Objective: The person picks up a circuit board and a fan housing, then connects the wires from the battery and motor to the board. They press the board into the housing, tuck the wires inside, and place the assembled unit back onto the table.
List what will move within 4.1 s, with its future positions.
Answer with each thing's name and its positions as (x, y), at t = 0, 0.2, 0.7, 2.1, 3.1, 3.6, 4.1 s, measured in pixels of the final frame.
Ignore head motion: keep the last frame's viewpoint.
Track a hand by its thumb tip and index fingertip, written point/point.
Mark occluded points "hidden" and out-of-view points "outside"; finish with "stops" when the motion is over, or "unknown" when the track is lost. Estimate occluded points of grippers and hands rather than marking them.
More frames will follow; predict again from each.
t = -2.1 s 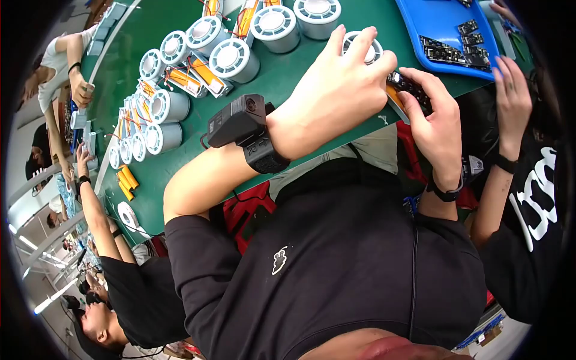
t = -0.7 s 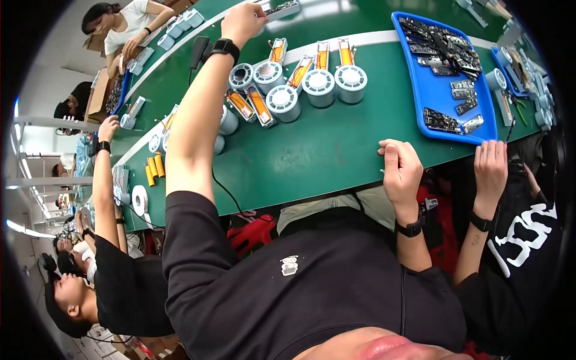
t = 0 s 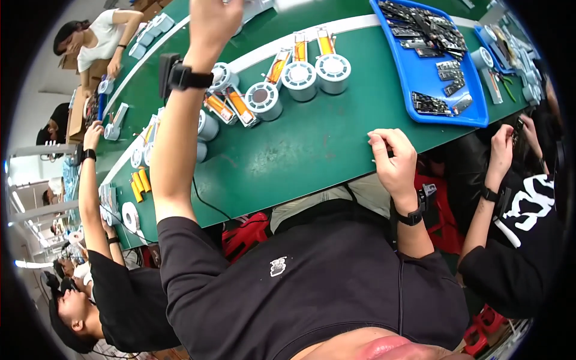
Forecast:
light blue fan housing with battery: hidden (341, 71) (335, 118) (328, 123) stops
black circuit board: (430, 109) (430, 109) (430, 97) (300, 164) (299, 146) (307, 141) (297, 148)
left hand: outside (355, 136)/(366, 129) (344, 173)/(358, 163) (308, 163)/(309, 136) (316, 142)/(323, 133) (327, 142)/(336, 139) (312, 154)/(315, 137)
right hand: (377, 134)/(375, 133) (416, 116)/(413, 108) (422, 99)/(421, 91) (325, 154)/(321, 145) (331, 143)/(335, 138) (337, 138)/(346, 135) (338, 148)/(332, 127)

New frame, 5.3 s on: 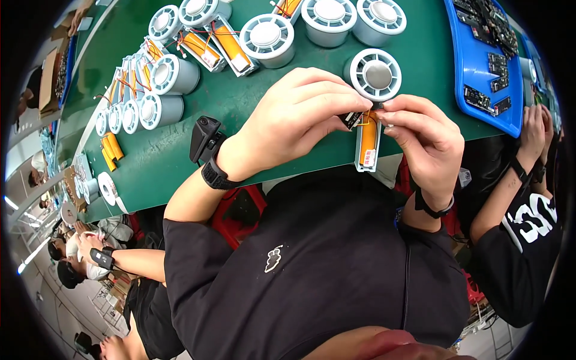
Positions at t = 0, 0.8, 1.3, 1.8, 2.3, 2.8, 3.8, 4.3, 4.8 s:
black circuit board: (351, 117) (350, 118) (351, 118) (353, 118) (345, 123) (346, 112) (346, 107) (351, 120) (338, 132)
left hand: (340, 123)/(364, 103) (342, 125)/(361, 105) (347, 129)/(371, 112) (346, 132)/(372, 112) (335, 129)/(355, 112) (344, 119)/(357, 99) (348, 97)/(348, 84) (357, 145)/(364, 105) (355, 141)/(358, 105)
right hand: (385, 129)/(384, 115) (364, 119)/(362, 110) (367, 121)/(366, 111) (369, 119)/(369, 110) (357, 129)/(357, 117) (372, 124)/(371, 112) (362, 124)/(365, 113) (368, 119)/(372, 111) (371, 115)/(374, 109)

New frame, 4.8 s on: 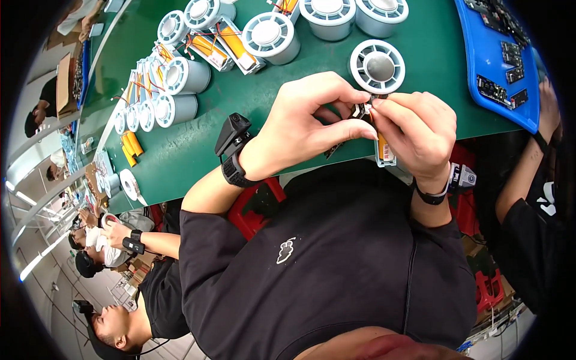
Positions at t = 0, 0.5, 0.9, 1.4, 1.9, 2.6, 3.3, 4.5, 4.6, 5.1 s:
light blue fan housing with battery: (379, 85) (379, 85) (379, 85) (379, 85) (383, 89) (392, 99) (390, 95) outside hidden hidden
black circuit board: (347, 128) (345, 136) (349, 145) (349, 129) (421, 135) (418, 113) (421, 115) outside hidden hidden
light blue fan housing with battery: (381, 12) (381, 12) (381, 12) (381, 12) (381, 12) (381, 12) (381, 12) (381, 12) (381, 12) (407, 89)
left hand: (365, 136)/(366, 100) (363, 136)/(364, 104) (362, 139)/(367, 114) (366, 134)/(372, 107) (377, 110)/(400, 95) (390, 102)/(390, 95) (370, 100)/(383, 94) outside outside (392, 113)/(401, 111)
right hand: (380, 110)/(382, 103) (373, 114)/(380, 112) (376, 110)/(384, 113) (381, 111)/(389, 112) (403, 134)/(405, 122) (415, 113)/(414, 93) (413, 113)/(420, 89) (463, 108)/(424, 92) (458, 105)/(425, 93) (497, 90)/(491, 78)

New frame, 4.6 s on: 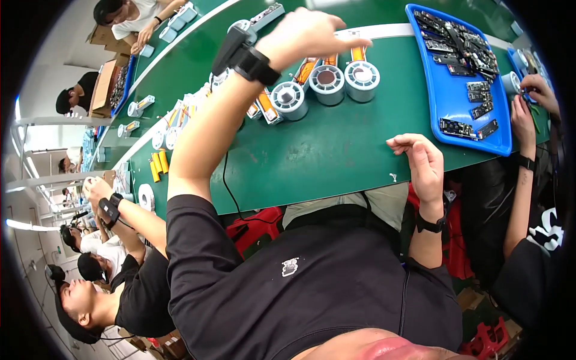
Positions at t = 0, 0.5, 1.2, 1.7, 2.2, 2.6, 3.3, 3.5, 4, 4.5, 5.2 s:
light blue fan housing with battery: (361, 74) (378, 135) (373, 131) (373, 131) (371, 124) (379, 134) stops
black circuit board: (456, 130) (456, 133) (366, 159) (310, 192) (325, 187) (342, 156) (340, 154) (339, 149) (354, 151) (356, 157) (364, 151)
left hand: (346, 50)/(333, 42) (371, 155)/(377, 153) (346, 158)/(348, 137) (338, 135)/(336, 125) (307, 186)/(315, 171) (329, 166)/(345, 154) (346, 148)/(355, 139) (350, 148)/(358, 136) (354, 157)/(361, 137) (358, 158)/(372, 139) (366, 157)/(376, 139)
right hand: (421, 142)/(397, 140) (460, 125)/(455, 117) (378, 154)/(375, 146) (349, 157)/(342, 151) (375, 134)/(365, 121) (389, 141)/(388, 132) (370, 154)/(374, 147) (371, 146)/(372, 138) (369, 148)/(372, 145) (376, 149)/(376, 142) (376, 148)/(378, 143)

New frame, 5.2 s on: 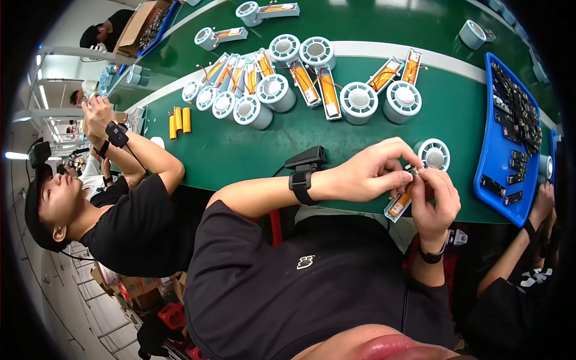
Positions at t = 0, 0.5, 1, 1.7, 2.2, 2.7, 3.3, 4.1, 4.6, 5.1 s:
black circuit board: (405, 175) (404, 174) (408, 168) (415, 165) (408, 171) (408, 172) (406, 172) (403, 172) (405, 179) (405, 180)
left hand: (405, 181)/(420, 168) (405, 180)/(419, 167) (411, 174)/(419, 168) (415, 176)/(420, 163) (416, 181)/(419, 171) (415, 180)/(416, 171) (405, 188)/(414, 185) (398, 179)/(416, 163) (402, 188)/(418, 170) (403, 189)/(415, 178)
right hand: (416, 176)/(421, 173) (417, 174)/(422, 172) (418, 173)/(423, 174) (426, 171)/(428, 162) (429, 173)/(431, 166) (426, 172)/(427, 166) (417, 180)/(425, 181) (424, 188)/(428, 176) (419, 182)/(421, 172) (411, 188)/(415, 180)

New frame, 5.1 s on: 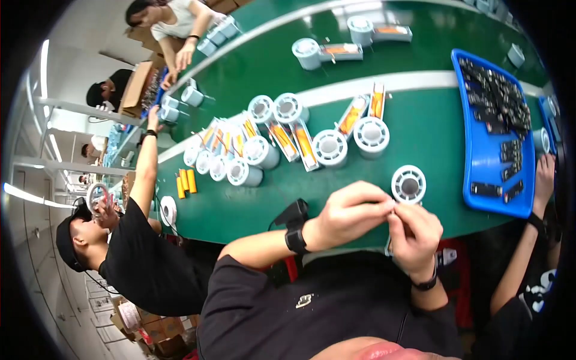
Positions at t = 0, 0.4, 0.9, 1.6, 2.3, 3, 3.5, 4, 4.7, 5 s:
black circuit board: (384, 213) (384, 214) (389, 211) (377, 204) (379, 188) (374, 185) (374, 180) (374, 175) (414, 221) (416, 221)
left hand: (384, 221)/(390, 210) (381, 217)/(386, 207) (378, 215)/(390, 206) (376, 222)/(392, 210) (377, 221)/(392, 215) (375, 220)/(385, 214) (377, 217)/(387, 211) (380, 212)/(388, 206) (398, 226)/(411, 211) (403, 208)/(410, 204)
right hand: (391, 219)/(393, 211) (397, 208)/(408, 207) (403, 205)/(406, 203) (399, 222)/(398, 215) (399, 221)/(395, 216) (391, 221)/(389, 215) (392, 218)/(390, 216) (392, 218)/(387, 206) (403, 228)/(408, 219) (421, 231)/(429, 223)

